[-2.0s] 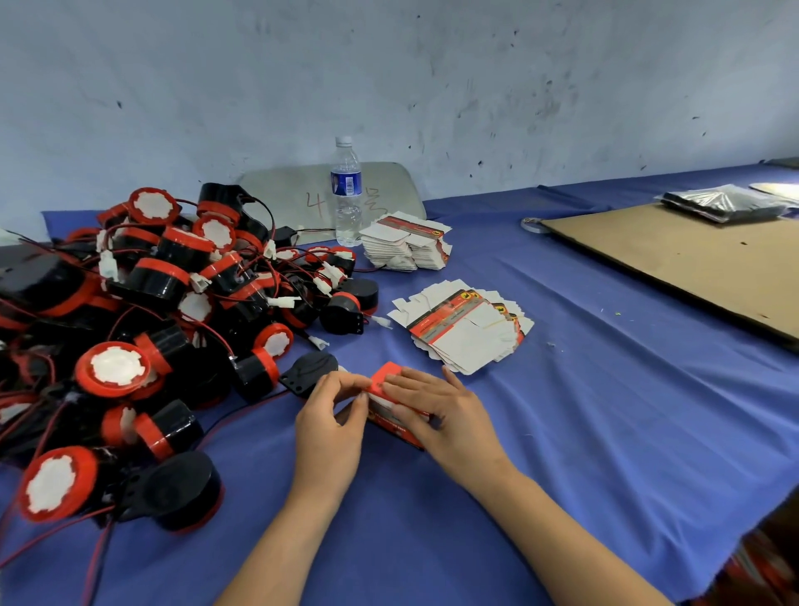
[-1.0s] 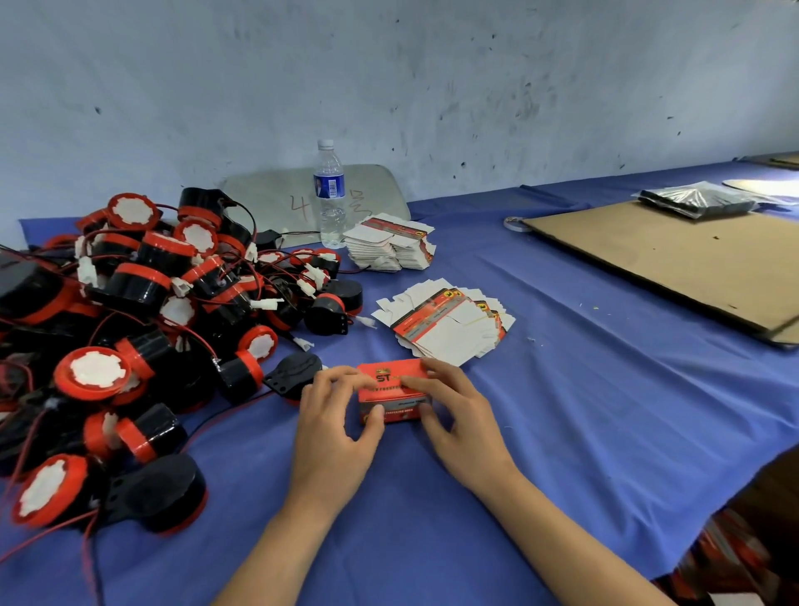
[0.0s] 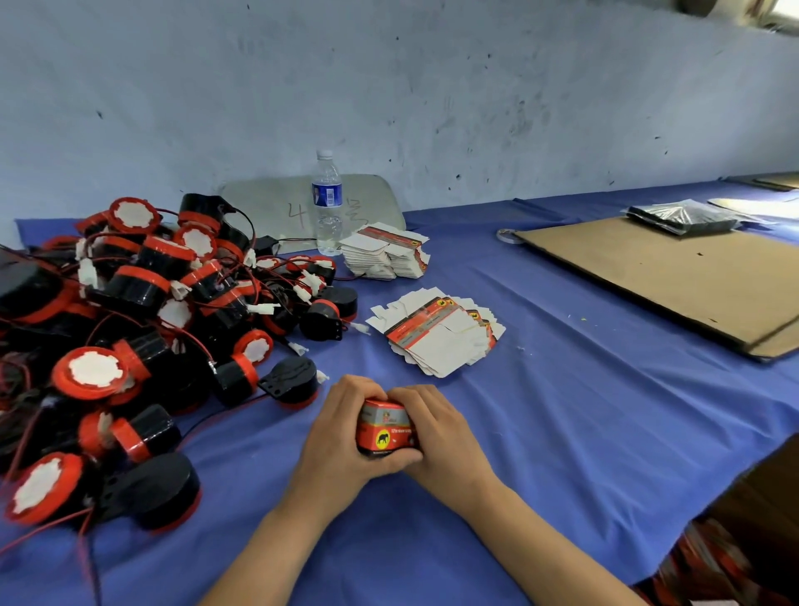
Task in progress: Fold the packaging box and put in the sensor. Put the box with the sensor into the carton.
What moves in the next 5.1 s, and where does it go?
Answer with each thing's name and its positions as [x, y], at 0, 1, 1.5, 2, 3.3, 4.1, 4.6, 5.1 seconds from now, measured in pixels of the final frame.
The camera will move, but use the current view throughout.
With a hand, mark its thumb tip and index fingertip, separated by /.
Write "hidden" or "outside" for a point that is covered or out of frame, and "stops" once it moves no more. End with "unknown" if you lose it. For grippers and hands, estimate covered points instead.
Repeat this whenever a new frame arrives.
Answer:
red and white packaging box: [432, 330] [432, 330] [432, 330] [429, 331] [413, 321] [354, 392] [338, 402] [351, 373]
left hand: [424, 452]/[391, 401] [400, 415]/[359, 349] [401, 405]/[365, 353] [402, 416]/[405, 391] [395, 391]/[355, 337] [390, 412]/[309, 336] unknown

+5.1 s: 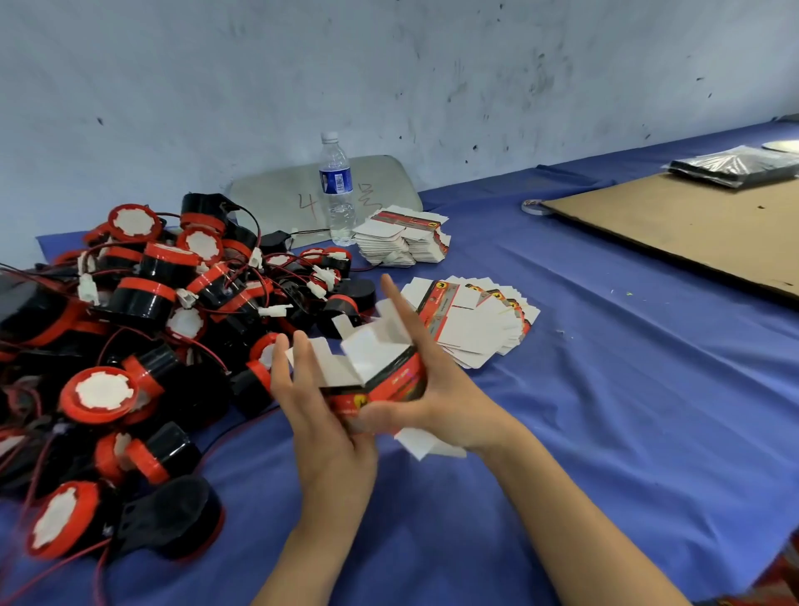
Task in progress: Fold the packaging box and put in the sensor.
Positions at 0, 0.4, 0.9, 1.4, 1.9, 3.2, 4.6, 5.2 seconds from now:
red and white packaging box: [372, 377] [368, 369] [370, 375] [380, 382] [387, 389] [387, 399] [394, 347] [394, 347]
black and red wired sensor: [311, 390] [311, 390] [311, 390] [311, 390] [311, 390] [311, 390] [318, 373] [342, 365]
left hand: [363, 401]/[307, 331] [359, 385]/[270, 335] [403, 403]/[320, 335] [393, 416]/[328, 331] [412, 418]/[344, 325] [398, 403]/[385, 383] [355, 381]/[291, 339] [327, 381]/[319, 338]
right hand: [359, 414]/[375, 286] [376, 357]/[378, 323] [370, 354]/[357, 306] [365, 360]/[364, 356] [400, 377]/[367, 313] [403, 340]/[380, 341] [445, 323]/[426, 337] [334, 410]/[338, 352]

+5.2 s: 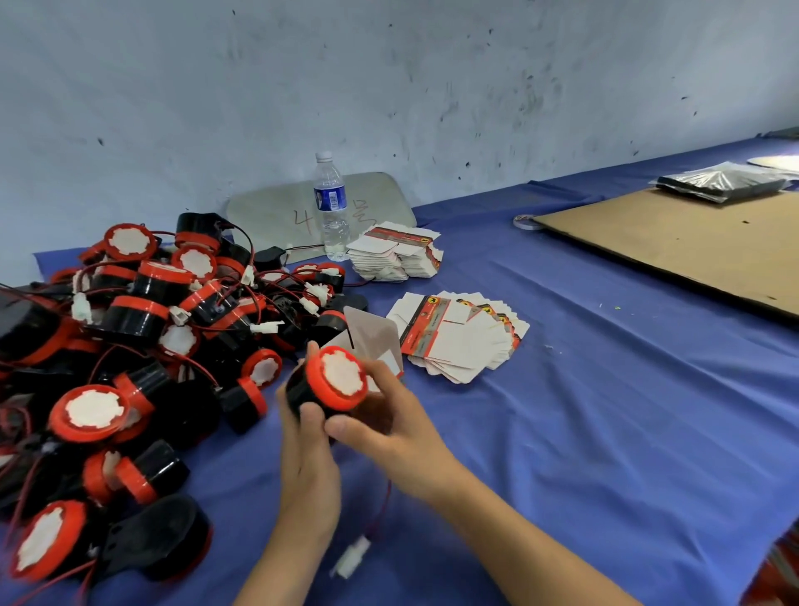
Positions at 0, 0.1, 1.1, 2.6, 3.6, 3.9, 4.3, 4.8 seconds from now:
red and white packaging box: [377, 354] [377, 354] [379, 424] [365, 405] [374, 415] [359, 399] [357, 392] [351, 389]
black and red wired sensor: [328, 382] [353, 373] [403, 342] [381, 413] [385, 426] [367, 413] [356, 401] [359, 399]
left hand: [313, 399]/[308, 355] [318, 391]/[324, 358] [383, 421]/[316, 351] [408, 440]/[382, 378] [412, 438]/[388, 371] [381, 417]/[377, 377] [379, 418]/[379, 397] [376, 415]/[378, 392]
right hand: [321, 427]/[326, 369] [337, 404]/[343, 352] [390, 359]/[400, 326] [408, 384]/[373, 375] [384, 400]/[385, 388] [401, 406]/[363, 387] [433, 398]/[406, 369] [396, 367]/[382, 362]

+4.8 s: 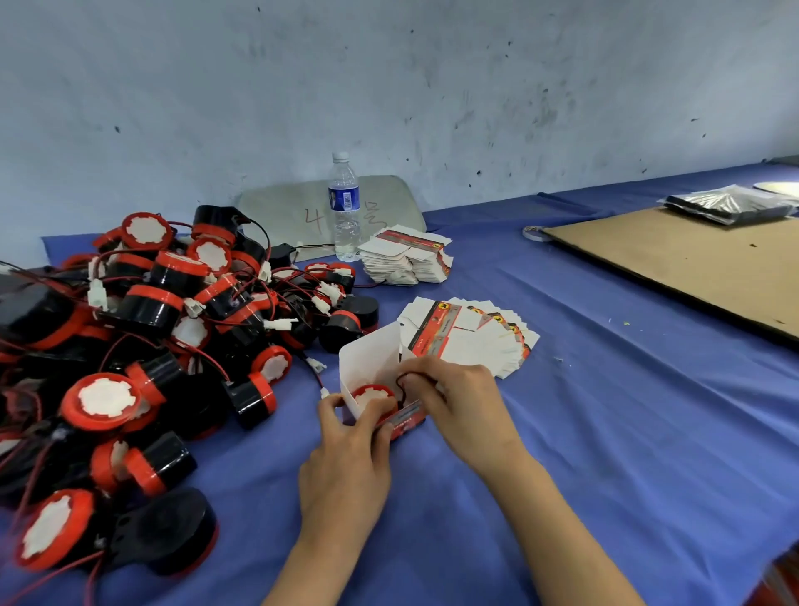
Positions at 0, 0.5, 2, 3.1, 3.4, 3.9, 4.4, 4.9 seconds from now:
red and white packaging box: [381, 391] [379, 391] [377, 400] [393, 393] [384, 394] [390, 405] [415, 417] [416, 415]
black and red wired sensor: [373, 401] [375, 403] [369, 411] [390, 405] [392, 407] [384, 415] hidden hidden
left hand: [389, 418]/[390, 395] [387, 419]/[389, 395] [402, 424]/[404, 404] [412, 448]/[415, 416] [412, 449]/[416, 413] [404, 429]/[395, 410] [435, 455]/[431, 437] [432, 447]/[431, 435]
right hand: [412, 371]/[397, 365] [399, 387]/[392, 387] [391, 393]/[408, 391] [418, 394]/[406, 346] [418, 360]/[386, 367] [399, 393]/[385, 372] [426, 341]/[426, 389] [413, 369]/[397, 359]

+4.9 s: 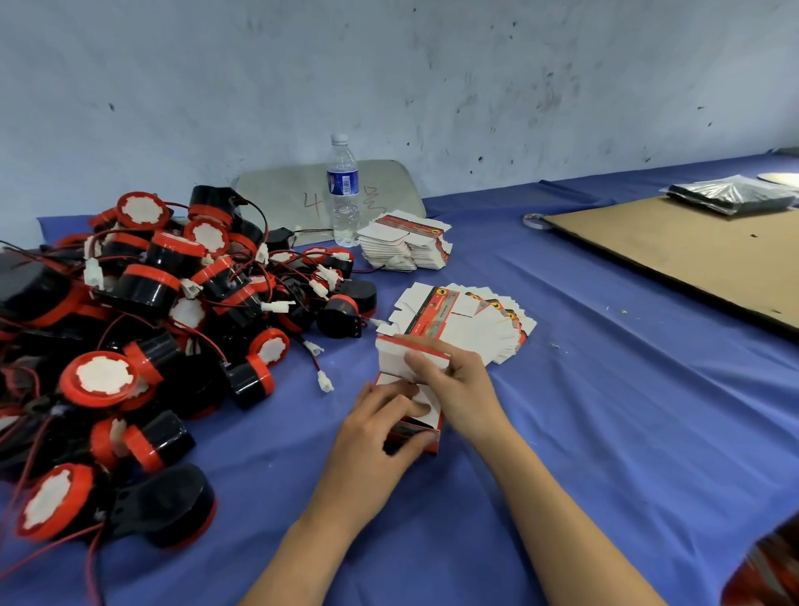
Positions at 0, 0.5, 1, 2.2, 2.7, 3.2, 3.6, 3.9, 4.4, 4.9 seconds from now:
red and white packaging box: [411, 397] [388, 398] [384, 396] [389, 404] [383, 406] [383, 407] [383, 404] [382, 394] [380, 386] [385, 391]
left hand: [426, 428]/[426, 416] [377, 402]/[368, 390] [351, 389]/[358, 378] [358, 394]/[349, 342] [357, 393]/[372, 363] [353, 398]/[379, 360] [376, 391]/[367, 352] [373, 378]/[342, 344] [406, 404]/[362, 337] [411, 415]/[369, 341]
right hand: [409, 352]/[393, 342] [382, 387]/[367, 367] [375, 389]/[363, 371] [380, 409]/[362, 389] [390, 396]/[368, 370] [383, 412]/[366, 373] [382, 414]/[379, 352] [370, 420]/[394, 324] [394, 364]/[387, 343] [397, 355]/[385, 356]

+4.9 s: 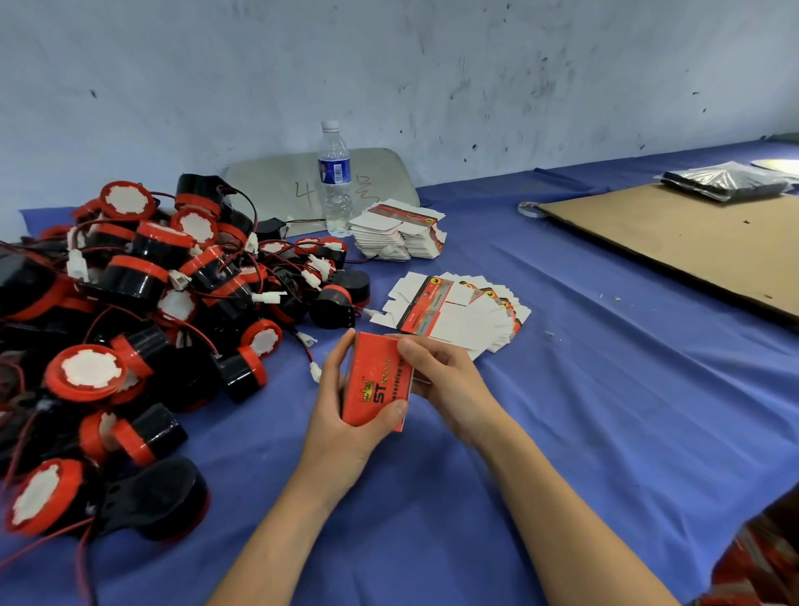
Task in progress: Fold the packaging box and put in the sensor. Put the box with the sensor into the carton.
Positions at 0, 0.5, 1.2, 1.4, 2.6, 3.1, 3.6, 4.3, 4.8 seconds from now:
red and white packaging box: [378, 381] [384, 389] [716, 361] outside hidden hidden hidden hidden hidden
red and white packaging box: [437, 310] [437, 310] [437, 310] [437, 310] [474, 251] [369, 327] [341, 338] [362, 347] [382, 352]
left hand: [405, 404]/[362, 331] [382, 378]/[372, 338] [329, 363]/[328, 337] [339, 366]/[337, 339] [358, 372]/[360, 344] [358, 384]/[316, 324] [356, 359]/[327, 316] [382, 388]/[323, 325] [371, 405]/[347, 321]
right hand: [390, 344]/[378, 346] [377, 369]/[377, 348] [703, 370]/[712, 409] outside [499, 303]/[489, 299] [402, 343]/[421, 299] [352, 377]/[364, 326] [373, 369]/[349, 332] [484, 326]/[352, 329]

